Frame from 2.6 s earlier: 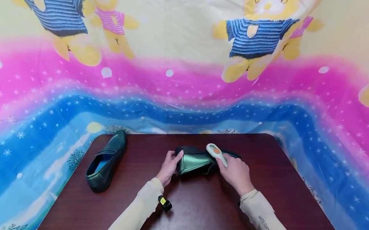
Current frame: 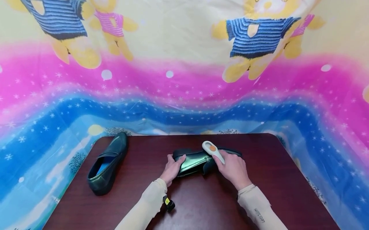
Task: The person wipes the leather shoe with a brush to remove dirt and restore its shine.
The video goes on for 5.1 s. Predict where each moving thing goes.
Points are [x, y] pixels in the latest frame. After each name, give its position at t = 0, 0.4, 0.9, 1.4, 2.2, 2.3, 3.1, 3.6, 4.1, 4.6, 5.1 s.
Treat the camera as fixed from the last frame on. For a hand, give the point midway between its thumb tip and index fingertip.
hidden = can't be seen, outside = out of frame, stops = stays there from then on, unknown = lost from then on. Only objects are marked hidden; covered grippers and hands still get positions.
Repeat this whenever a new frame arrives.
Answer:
dark leather loafer: [205, 161] [204, 159] [205, 156] [202, 156] stops
white and orange shoe brush: [215, 153] [235, 151] [236, 149] [229, 146] [236, 148] [233, 147] [230, 144] [228, 145] [226, 146] [242, 148] [223, 141]
right hand: [218, 156] [237, 154] [239, 153] [231, 149] [238, 151] [235, 148] [233, 146] [231, 148] [230, 149] [245, 151] [228, 145]

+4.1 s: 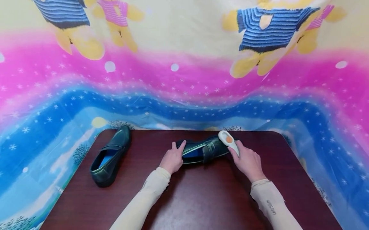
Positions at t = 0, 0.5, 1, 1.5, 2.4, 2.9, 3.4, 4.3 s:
white and orange shoe brush: [231, 144] [247, 146] [227, 139] [254, 147] [233, 143] [254, 151] [228, 140] [247, 147]
right hand: [235, 147] [250, 150] [232, 143] [256, 151] [236, 147] [258, 155] [232, 145] [250, 151]

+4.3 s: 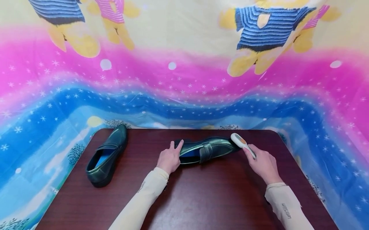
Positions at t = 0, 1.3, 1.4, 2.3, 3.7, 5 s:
white and orange shoe brush: [244, 146] [247, 150] [251, 151] [244, 143] [219, 141] [267, 143]
right hand: [247, 149] [250, 154] [253, 155] [247, 146] [223, 144] [272, 145]

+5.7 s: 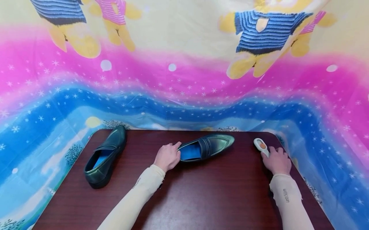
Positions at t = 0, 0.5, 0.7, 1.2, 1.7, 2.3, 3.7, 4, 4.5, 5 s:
dark leather loafer: [204, 148] [202, 151] [201, 154] [208, 156] [219, 157] [225, 156] stops
dark leather loafer: [105, 157] [105, 157] [105, 157] [105, 157] [105, 157] [105, 157] [107, 155] [108, 155] [131, 157] [169, 158]
white and orange shoe brush: [264, 150] [268, 156] [268, 156] [268, 156] [268, 156] [268, 156] [265, 151] [264, 151] [262, 146] [247, 133]
left hand: [182, 147] [184, 150] [186, 152] [201, 160] [217, 161] [222, 157] [107, 169] [106, 168] [126, 167] [158, 165]
right hand: [269, 151] [223, 154] [220, 152] [221, 148] [228, 150] [234, 152] [269, 154] [269, 156] [265, 152] [248, 138]

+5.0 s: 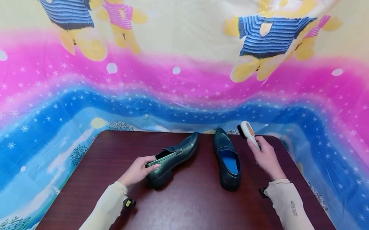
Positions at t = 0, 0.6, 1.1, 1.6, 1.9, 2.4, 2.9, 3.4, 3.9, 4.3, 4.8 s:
dark leather loafer: [172, 160] [181, 153] stops
white and orange shoe brush: [250, 135] [201, 152] [179, 161] [169, 164] [186, 154] [169, 162] [184, 150] [174, 156] [188, 152] [186, 151] [172, 162]
left hand: [161, 166] [169, 156] [167, 160] [167, 162] stops
right hand: [252, 141] [204, 156] [181, 165] [174, 169] [189, 160] [175, 166] [188, 155] [178, 160] [192, 158] [188, 159] [179, 167]

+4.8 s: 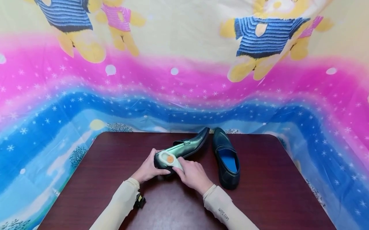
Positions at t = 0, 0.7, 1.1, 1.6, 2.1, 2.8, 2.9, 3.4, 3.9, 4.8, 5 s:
dark leather loafer: [180, 151] [181, 151] [180, 153] [181, 151] [178, 152] [178, 151] [178, 151] [179, 150] [176, 149] [171, 154] [171, 155]
white and orange shoe brush: [172, 162] [172, 159] [182, 149] [172, 161] [189, 150] [192, 152] [192, 151] [179, 160] [192, 153] [197, 143] [194, 144]
left hand: [168, 164] [168, 164] [168, 163] [168, 163] [166, 163] [165, 163] [165, 163] [165, 163] [166, 159] [157, 160] [157, 160]
right hand: [179, 167] [178, 165] [185, 157] [179, 165] [193, 156] [194, 158] [197, 156] [184, 165] [196, 158] [200, 149] [196, 151]

